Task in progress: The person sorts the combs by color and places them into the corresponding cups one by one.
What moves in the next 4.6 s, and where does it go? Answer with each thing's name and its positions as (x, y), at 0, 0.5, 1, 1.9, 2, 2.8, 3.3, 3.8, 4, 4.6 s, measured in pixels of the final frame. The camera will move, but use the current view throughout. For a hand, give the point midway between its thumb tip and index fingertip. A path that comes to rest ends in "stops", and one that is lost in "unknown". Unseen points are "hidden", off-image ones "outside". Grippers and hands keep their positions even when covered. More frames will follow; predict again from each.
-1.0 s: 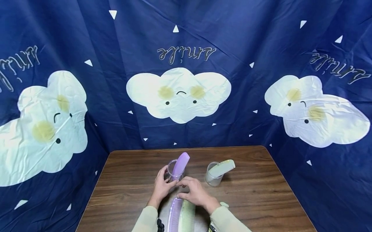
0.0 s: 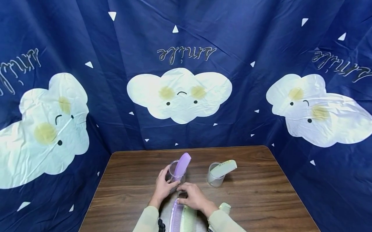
right hand: (172, 197) (171, 199) (170, 202) (170, 207) (170, 207) (173, 208) (174, 205) (176, 202) (177, 201) (178, 196)

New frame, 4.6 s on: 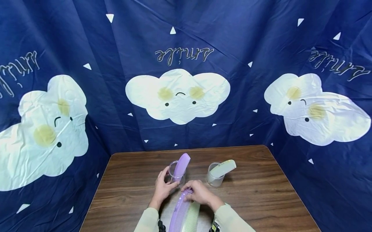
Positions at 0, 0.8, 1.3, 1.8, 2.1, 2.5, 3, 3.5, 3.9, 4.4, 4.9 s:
purple comb: (179, 213) (179, 210) (180, 203) (181, 193) (182, 186) (183, 179) (185, 172) (187, 165) (185, 161) (182, 164) (180, 166)
right hand: (178, 197) (181, 194) (181, 188) (183, 180) (185, 176) (188, 168) (191, 162) (191, 155) (186, 153) (181, 155) (179, 157)

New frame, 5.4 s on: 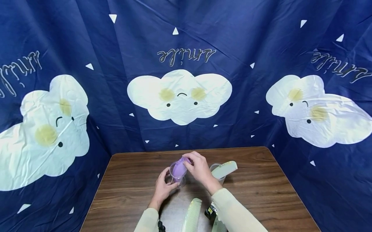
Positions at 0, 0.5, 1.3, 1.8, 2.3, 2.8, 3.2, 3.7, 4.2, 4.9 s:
right hand: (178, 160) (176, 162) (177, 163) (180, 161) (184, 163) (186, 168) (186, 174) (186, 179) (187, 186) (189, 196)

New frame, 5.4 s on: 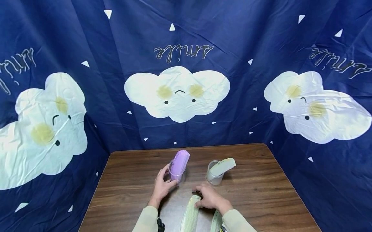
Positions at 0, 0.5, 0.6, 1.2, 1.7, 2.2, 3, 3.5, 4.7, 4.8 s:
pale green comb: (190, 215) (190, 216) (190, 216) (189, 215) (189, 215) (190, 213) (192, 213) (192, 211) (195, 194) (196, 192)
right hand: (188, 200) (188, 203) (188, 204) (190, 204) (192, 202) (191, 198) (193, 196) (193, 194) (202, 181) (203, 180)

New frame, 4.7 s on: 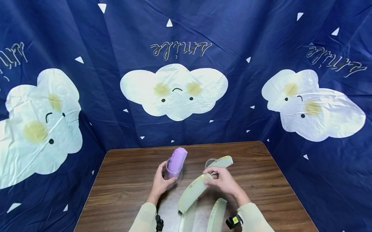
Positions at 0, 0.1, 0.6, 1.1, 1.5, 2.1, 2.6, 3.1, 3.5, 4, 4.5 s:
pale green comb: (193, 192) (194, 190) (200, 182) (207, 173) (215, 166) (220, 162) (224, 160) (226, 160) (222, 162) (218, 164) (216, 167)
right hand: (199, 179) (200, 178) (208, 173) (216, 165) (224, 160) (228, 158) (232, 155) (233, 155) (229, 155) (224, 157) (219, 158)

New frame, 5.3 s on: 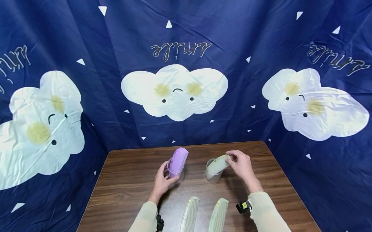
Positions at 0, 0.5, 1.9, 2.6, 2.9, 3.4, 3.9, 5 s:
right hand: (222, 157) (225, 157) (217, 169) (215, 177) (214, 181) (214, 185) (215, 188) (217, 198)

